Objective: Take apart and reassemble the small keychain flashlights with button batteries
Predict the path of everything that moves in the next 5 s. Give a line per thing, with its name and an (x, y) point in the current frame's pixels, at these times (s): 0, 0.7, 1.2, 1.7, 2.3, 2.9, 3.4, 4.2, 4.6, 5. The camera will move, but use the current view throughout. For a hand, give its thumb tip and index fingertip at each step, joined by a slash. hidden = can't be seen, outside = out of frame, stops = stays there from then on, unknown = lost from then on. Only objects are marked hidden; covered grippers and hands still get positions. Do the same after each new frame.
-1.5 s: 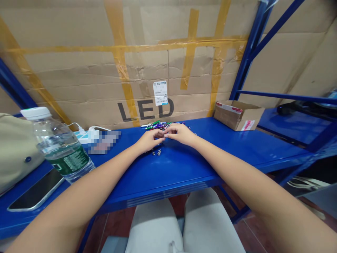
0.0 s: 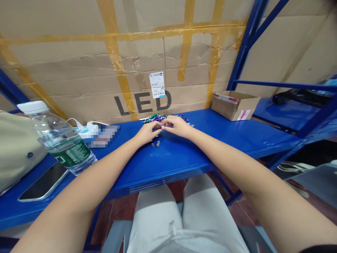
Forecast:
right hand: (164, 127)/(163, 127) (166, 126)/(163, 123) (169, 131)/(167, 131) (164, 125)/(164, 125) (168, 129)/(167, 129) (167, 130)/(170, 130) (169, 130)/(169, 130) (164, 121)/(166, 124) (163, 125)/(164, 127) (162, 125)/(163, 124)

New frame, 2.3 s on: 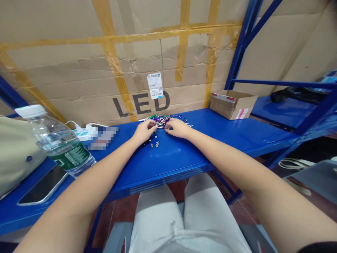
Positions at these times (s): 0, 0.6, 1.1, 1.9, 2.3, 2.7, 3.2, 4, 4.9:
left hand: (158, 126)/(157, 125) (158, 127)/(157, 126) (159, 128)/(158, 126) (160, 130)/(160, 128) (160, 130)/(160, 128) (160, 131)/(161, 128) (162, 130)/(161, 129) (160, 126)/(158, 123) (164, 132)/(162, 126)
right hand: (167, 130)/(165, 130) (166, 131)/(169, 131) (168, 131)/(168, 130) (163, 122)/(164, 125) (162, 126)/(162, 128) (160, 126)/(162, 124) (163, 126)/(161, 128) (163, 124)/(162, 123) (161, 127)/(159, 123)

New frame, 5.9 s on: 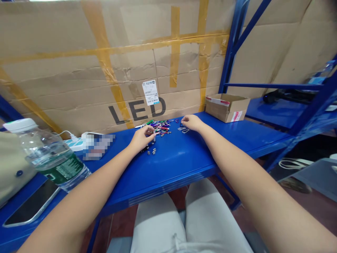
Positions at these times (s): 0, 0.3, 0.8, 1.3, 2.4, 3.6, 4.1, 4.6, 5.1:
silver mini flashlight body: (153, 133) (151, 132) (149, 130) (146, 128) (153, 133) stops
left hand: (157, 134)/(155, 132) (154, 133)/(152, 128) (151, 131)/(150, 126) (149, 128)/(148, 123) (155, 135)/(156, 129) (157, 136)/(160, 134) (158, 137)/(160, 133) stops
right hand: (183, 123)/(181, 123) (182, 125)/(180, 125) (166, 132)/(163, 131) (171, 128)/(165, 128) (160, 130)/(159, 131) (162, 132)/(162, 135) (161, 132)/(161, 134) (161, 132)/(160, 129) (160, 132)/(162, 132)

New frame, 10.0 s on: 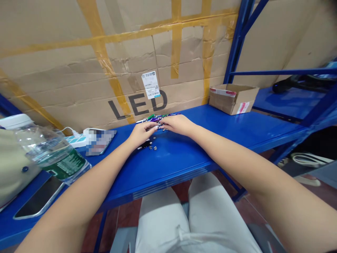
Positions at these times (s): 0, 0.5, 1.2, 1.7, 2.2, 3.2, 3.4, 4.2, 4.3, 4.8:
right hand: (162, 127)/(162, 125) (162, 126)/(162, 127) (161, 127)/(162, 129) (159, 126)/(163, 128) (160, 124)/(162, 133) (164, 126)/(163, 126) (162, 127)/(162, 128) (161, 124)/(165, 131) (161, 124)/(165, 130) (161, 120)/(163, 127)

